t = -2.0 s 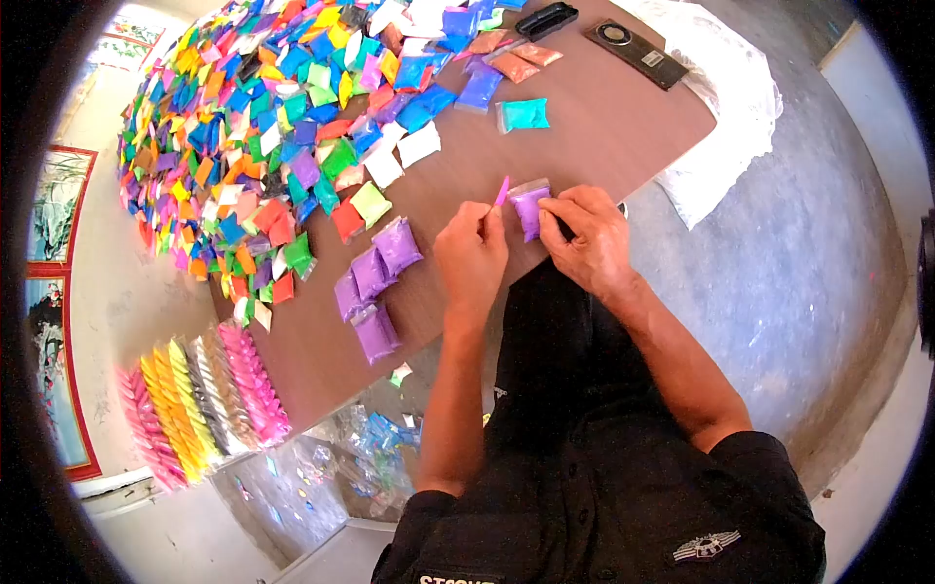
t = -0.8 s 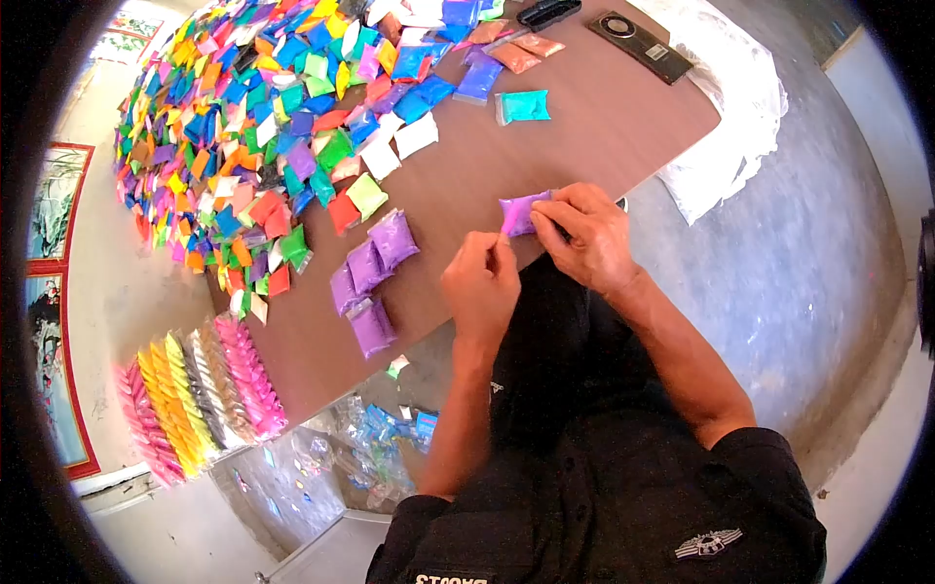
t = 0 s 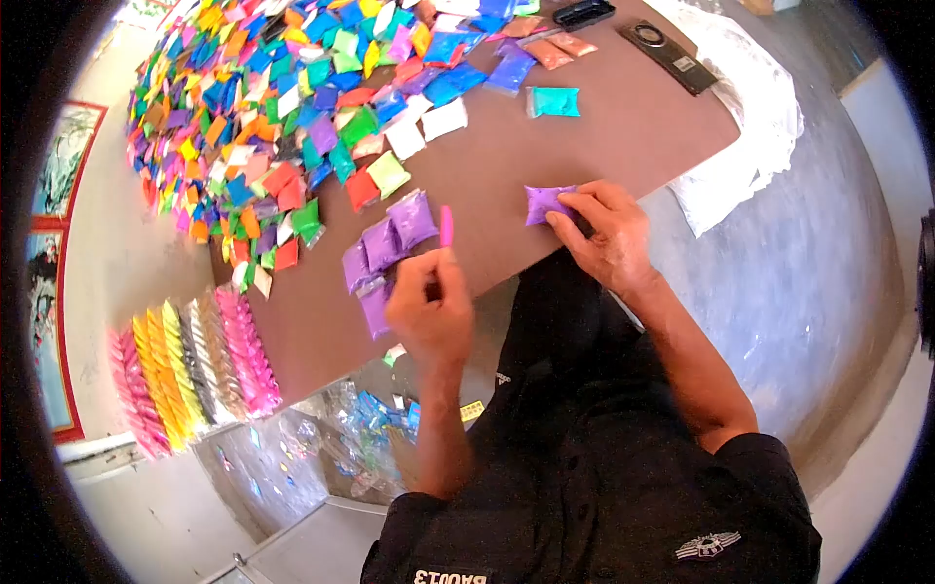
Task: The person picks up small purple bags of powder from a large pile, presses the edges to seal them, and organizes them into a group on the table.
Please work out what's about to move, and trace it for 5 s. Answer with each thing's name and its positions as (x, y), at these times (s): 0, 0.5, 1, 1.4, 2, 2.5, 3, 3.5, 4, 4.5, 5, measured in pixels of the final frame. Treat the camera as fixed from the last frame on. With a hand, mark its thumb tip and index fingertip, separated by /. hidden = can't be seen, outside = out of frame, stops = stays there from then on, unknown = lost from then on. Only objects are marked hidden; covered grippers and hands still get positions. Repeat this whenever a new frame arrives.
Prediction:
small purple bag: (549, 204) (462, 270) (412, 287) stops
pink plastic knife tool: (446, 241) (312, 299) (313, 296) (319, 295) hidden hidden hidden (324, 305) stops
small purple bag: (323, 133) (323, 133) (323, 133) (323, 133) (323, 133) (323, 133) (314, 160) (502, 298) (502, 345) (503, 372) (504, 350)
left hand: (446, 252)/(445, 259) (308, 307)/(314, 312) (309, 303)/(312, 307) (312, 303)/(313, 306) (308, 281)/(303, 279) (321, 135)/(299, 131) (320, 167)/(306, 161) (500, 319)/(493, 307) (494, 340)/(494, 337) (491, 352)/(492, 356) (500, 349)/(500, 350)
right hand: (565, 212)/(569, 201) (478, 280)/(460, 270) (424, 288)/(404, 282) (434, 283)/(412, 275) (456, 263)/(440, 260) (459, 265)/(444, 262) (459, 268)/(445, 262) (511, 298)/(499, 294) (511, 349)/(505, 346) (511, 374)/(507, 370) (516, 352)/(511, 358)

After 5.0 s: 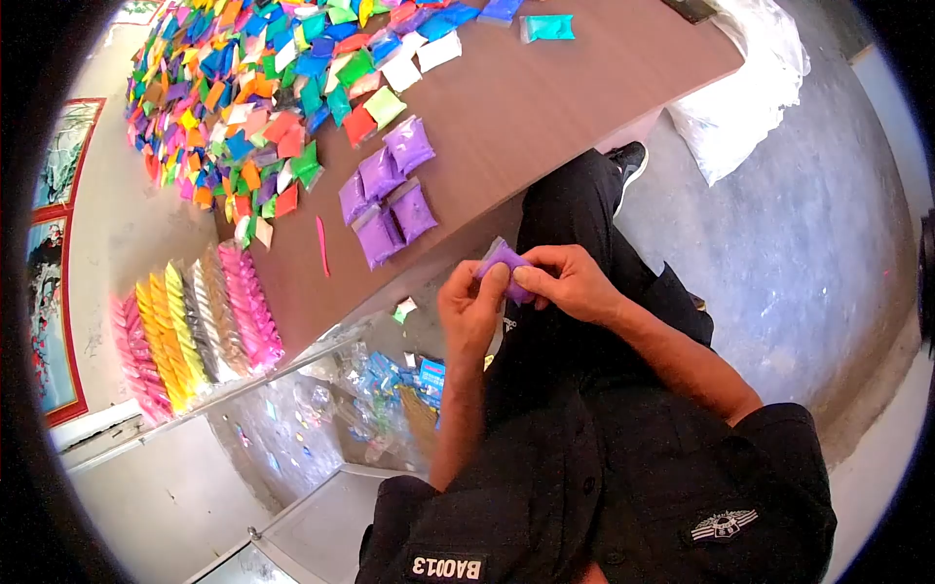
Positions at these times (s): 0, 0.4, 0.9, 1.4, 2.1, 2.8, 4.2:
small purple bag: (507, 273) (518, 277) (519, 272) (517, 270) (522, 271) (519, 278) (522, 259)
left hand: (502, 269)/(502, 272) (523, 283)/(520, 281) (527, 287)/(523, 283) (530, 285)/(526, 283) (520, 274)/(519, 278) (503, 268)/(507, 277) (526, 271)/(531, 280)
right hand: (519, 273)/(515, 281) (522, 259)/(518, 265) (520, 262)/(516, 266) (520, 259)/(518, 265) (524, 257)/(522, 266) (519, 264)/(517, 270) (531, 253)/(528, 265)

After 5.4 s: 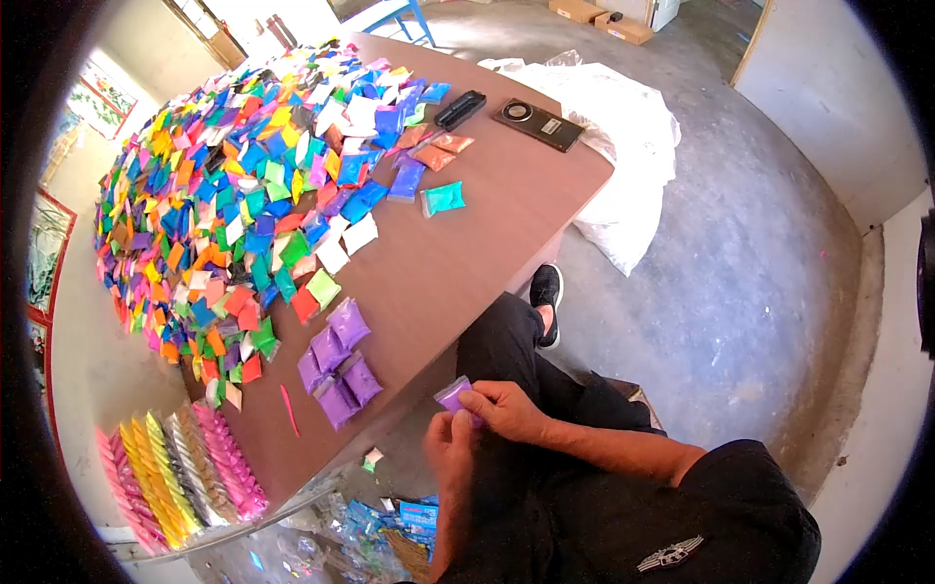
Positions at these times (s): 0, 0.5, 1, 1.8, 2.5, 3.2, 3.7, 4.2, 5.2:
small purple bag: (459, 399) (458, 408) (459, 419) (460, 428) (464, 436) (447, 426) (447, 422) (447, 414) (445, 410)
left hand: (464, 414)/(469, 421) (458, 418)/(462, 426) (457, 422)/(463, 425) (451, 426)/(456, 427) (448, 425)/(455, 428) (438, 417)/(447, 420) (443, 422)/(450, 422) (452, 428)/(458, 431) (457, 429)/(460, 427)
right hand: (465, 396)/(468, 408) (462, 404)/(465, 413) (460, 411)/(463, 414) (457, 411)/(456, 417) (453, 413)/(454, 416) (452, 420)/(452, 420) (455, 422)/(455, 420) (458, 415)/(454, 414) (457, 412)/(456, 414)

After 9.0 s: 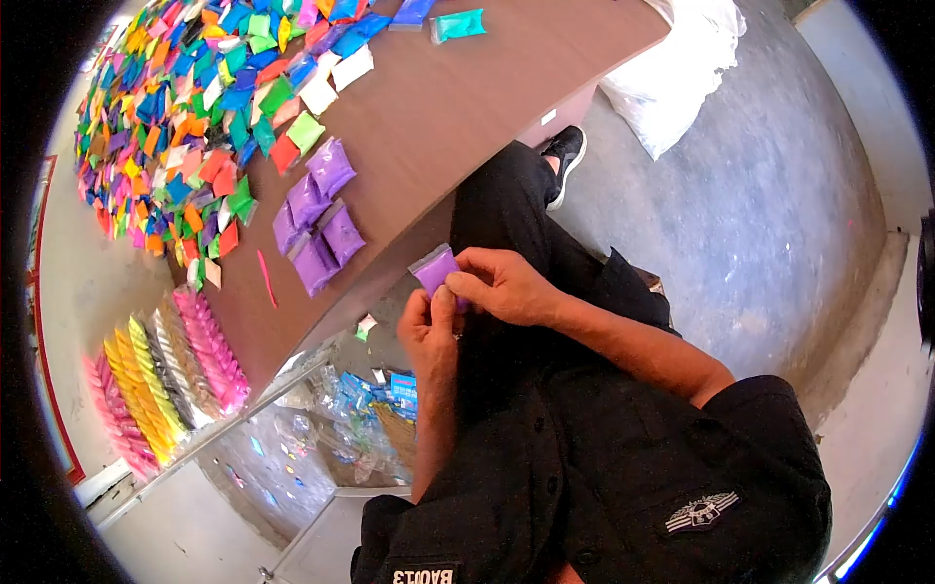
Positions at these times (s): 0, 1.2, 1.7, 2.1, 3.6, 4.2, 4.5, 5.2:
small purple bag: (440, 276) (452, 274) (451, 285) (451, 293) (443, 285) (444, 280) (439, 292) (448, 246)
left hand: (444, 289)/(453, 305) (448, 284)/(455, 293) (443, 285)/(450, 292) (437, 289)/(442, 295) (446, 292)/(448, 286) (452, 293)/(452, 290) (439, 293)/(440, 288) (392, 308)/(393, 299)
right hand: (454, 277)/(456, 281) (461, 277)/(460, 282) (458, 278)/(455, 278) (457, 281)/(453, 282) (454, 282)/(448, 283) (455, 278)/(453, 280) (451, 287)/(446, 281) (454, 243)/(454, 228)

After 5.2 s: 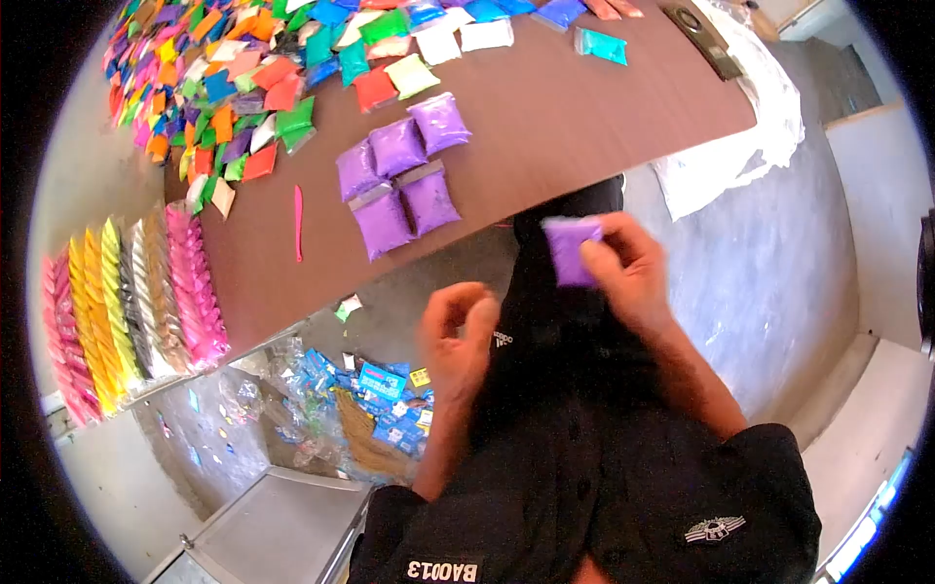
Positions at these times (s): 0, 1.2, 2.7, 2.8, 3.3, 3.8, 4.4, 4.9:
pink plastic knife tool: (298, 223) (298, 223) (299, 225) (299, 225) (296, 227) (291, 188) (570, 133) (595, 126)
small purple bag: (573, 251) (576, 130) (604, 133) (605, 133) (611, 132) stops
left hand: (485, 298)/(482, 289) (293, 239)/(282, 239) (296, 232)/(290, 241) (298, 229)/(293, 237) (296, 233)/(296, 242) (298, 204)/(289, 203) (573, 134)/(568, 134) (596, 120)/(588, 119)
right hand: (583, 250)/(581, 235) (578, 168)/(578, 121) (618, 180)/(622, 134) (619, 177)/(622, 135) (621, 174)/(628, 135) (623, 169)/(627, 138) stops

